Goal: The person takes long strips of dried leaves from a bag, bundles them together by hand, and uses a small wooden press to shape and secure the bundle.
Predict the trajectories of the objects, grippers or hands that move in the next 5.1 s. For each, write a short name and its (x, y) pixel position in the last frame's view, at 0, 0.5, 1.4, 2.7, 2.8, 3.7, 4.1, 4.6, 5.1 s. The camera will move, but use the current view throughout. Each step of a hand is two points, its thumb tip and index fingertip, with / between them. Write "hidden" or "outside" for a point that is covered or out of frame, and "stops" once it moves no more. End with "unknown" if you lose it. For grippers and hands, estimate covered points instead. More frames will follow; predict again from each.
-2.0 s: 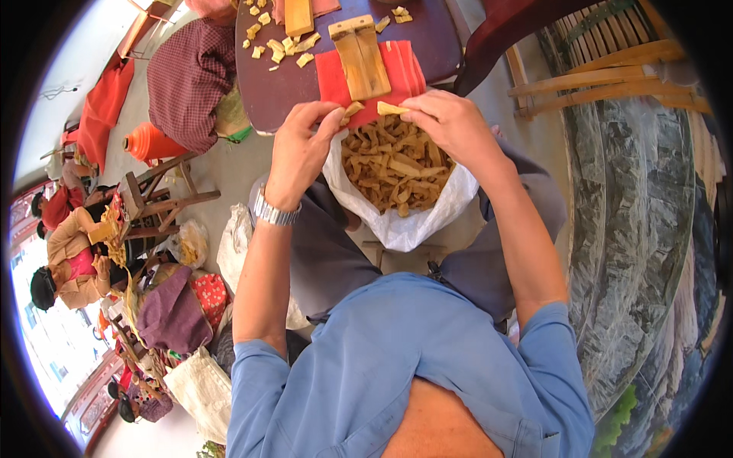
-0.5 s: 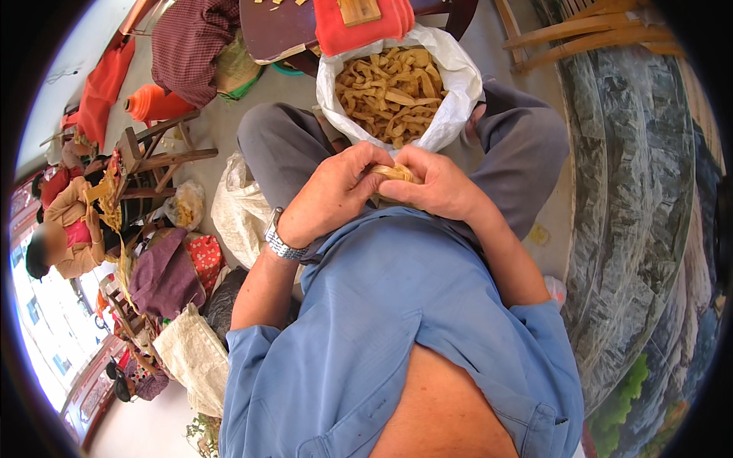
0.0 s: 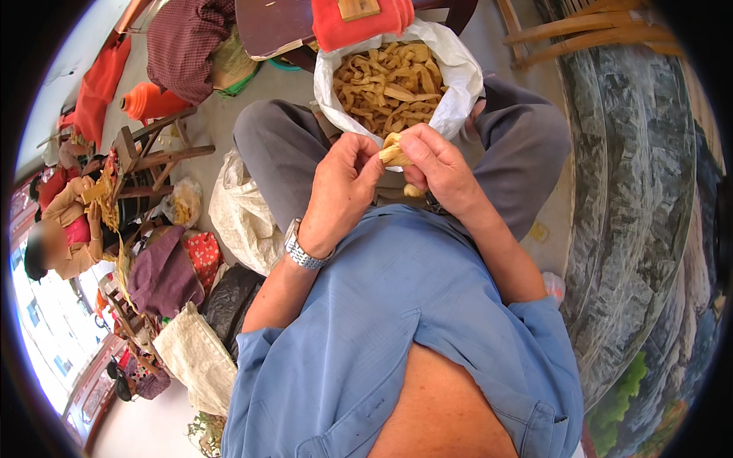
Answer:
long yellow dried leaf strip: (393, 153) (390, 147) (400, 230) (359, 153) (365, 144) (350, 167) (370, 163) (386, 176) (395, 189)
left hand: (381, 159)/(375, 155) (383, 151)/(385, 167) (392, 243)/(397, 230) (355, 106)/(380, 105) (360, 103)/(386, 104) (355, 123)/(371, 127) (385, 135)/(403, 139) (388, 190)/(390, 191) (375, 185)/(395, 162)
right hand: (407, 141)/(395, 153) (396, 156)/(388, 154) (412, 236)/(418, 226) (396, 145)/(376, 140) (395, 154)/(367, 163) (383, 224)/(382, 199) (381, 214)/(358, 203) (387, 165)/(397, 163) (394, 167)/(383, 187)

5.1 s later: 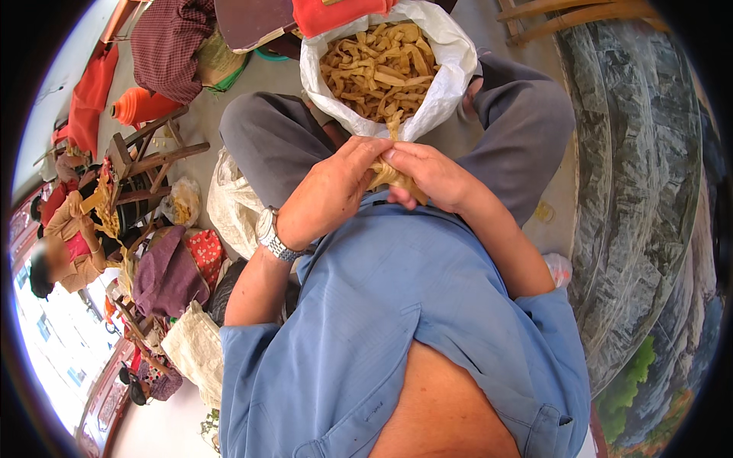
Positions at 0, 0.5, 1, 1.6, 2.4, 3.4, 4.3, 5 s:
long yellow dried leaf strip: (389, 174) (387, 158) (385, 147) (376, 160) (382, 240) (382, 136) (379, 139) (403, 195)
left hand: (368, 172)/(387, 145) (372, 163)/(382, 153) (375, 158)/(381, 149) (341, 165)/(338, 158) (361, 260)/(344, 254) (370, 137)/(381, 150) (370, 149)/(375, 137) (357, 216)/(352, 203)
right hand: (387, 151)/(377, 172) (396, 159)/(393, 162) (398, 146)/(388, 153) (408, 162)/(417, 164) (399, 246)/(419, 232) (391, 157)/(400, 104) (389, 155)/(390, 141) (424, 188)/(418, 181)

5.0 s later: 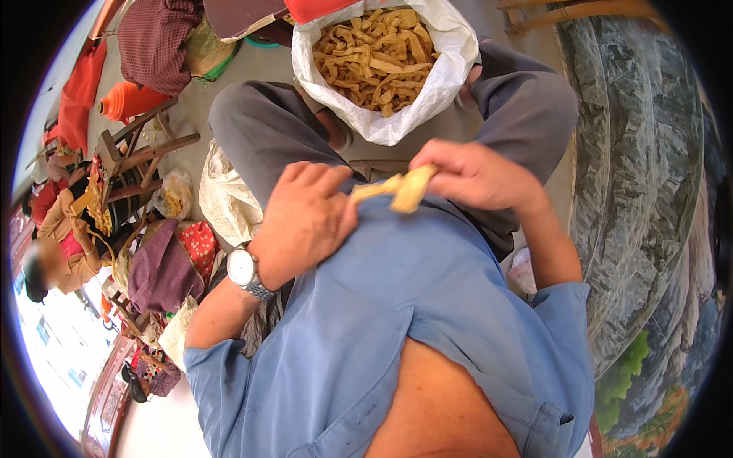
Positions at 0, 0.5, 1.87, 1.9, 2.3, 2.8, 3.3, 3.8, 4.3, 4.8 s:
long yellow dried leaf strip: (401, 189) (393, 203) (389, 170) (389, 177) (374, 66) outside (342, 5) (339, 4) outside (357, 42)
left hand: (353, 210)/(348, 197) (379, 223)/(374, 209) (380, 191)/(372, 174) (383, 197)/(374, 179) (345, 72)/(351, 74) outside outside (250, 2)/outside (345, 18)/(353, 8) (348, 28)/(362, 25)
right hand: (424, 182)/(416, 174) (404, 201)/(391, 189) (403, 190)/(415, 169) (405, 195)/(418, 177) (402, 75)/(406, 66) outside (362, 2)/outside (388, 20)/(403, 38) (391, 8)/outside (377, 36)/(372, 1)

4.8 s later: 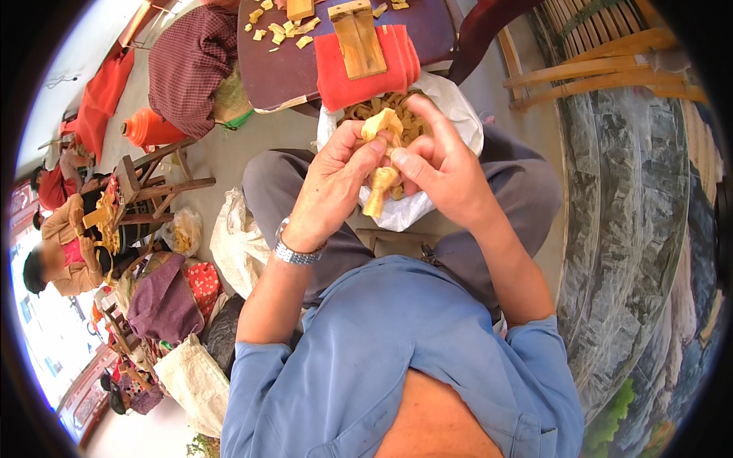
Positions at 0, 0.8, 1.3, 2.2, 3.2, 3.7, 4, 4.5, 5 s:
long yellow dried leaf strip: (383, 155) (388, 162) (413, 228) (413, 241) (388, 209) (368, 37) (388, 39) (379, 133) (391, 283)
left hand: (376, 140)/(387, 136) (381, 173)/(380, 151) (384, 248)/(394, 234) (398, 259)/(380, 256) (376, 221)/(368, 218) (340, 39)/(341, 42) (340, 62)/(330, 59) (365, 133)/(369, 128) (393, 300)/(376, 295)
right hand: (400, 154)/(397, 110) (400, 183)/(408, 167) (416, 230)/(410, 229) (436, 243)/(421, 210) (411, 221)/(424, 210) (389, 39)/(393, 28) (395, 48)/(410, 49) (379, 145)/(388, 128) (412, 279)/(422, 269)

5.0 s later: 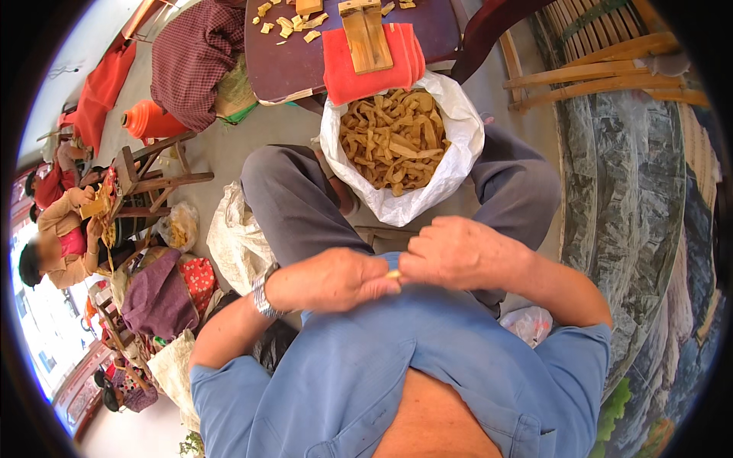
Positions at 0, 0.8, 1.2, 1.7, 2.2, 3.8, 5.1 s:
long yellow dried leaf strip: (394, 275) (376, 71) (374, 46) hidden hidden hidden hidden
long yellow dried leaf strip: hidden hidden hidden hidden (391, 143) (472, 119) (445, 169)
left hand: (397, 291)/(379, 287) (353, 69)/(355, 70) (356, 46)/(350, 45) (302, 135)/(303, 132) (324, 194)/(327, 190) (234, 128)/(244, 97) (396, 234)/(404, 241)
right hand: (415, 271)/(425, 261) (406, 77)/(401, 65) (401, 46)/(399, 42) (410, 132)/(416, 128) (395, 154)/(403, 156) unknown

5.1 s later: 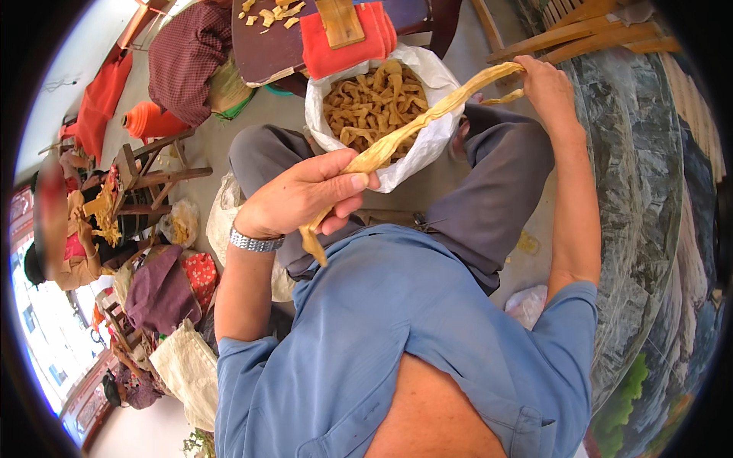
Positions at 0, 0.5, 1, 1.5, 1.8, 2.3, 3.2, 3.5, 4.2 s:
long yellow dried leaf strip: (418, 123) (367, 125) (359, 132) (362, 163) (380, 154) (379, 166) (376, 145) (364, 145) (387, 193)
left hand: (365, 177)/(377, 187) (360, 122)/(380, 122) (360, 136)/(380, 126) (398, 190)/(402, 194) (367, 181)/(376, 169) (365, 174)/(375, 159) (374, 156)/(370, 150) (337, 138)/(343, 140) (385, 217)/(380, 211)
right hand: (516, 71)/(512, 54) (372, 198)/(348, 190) (337, 216)/(325, 173) (372, 174)/(374, 161) (379, 155)/(385, 155) (377, 173)/(382, 170) (388, 137)/(381, 155) (386, 131)/(381, 146) (390, 212)/(408, 202)

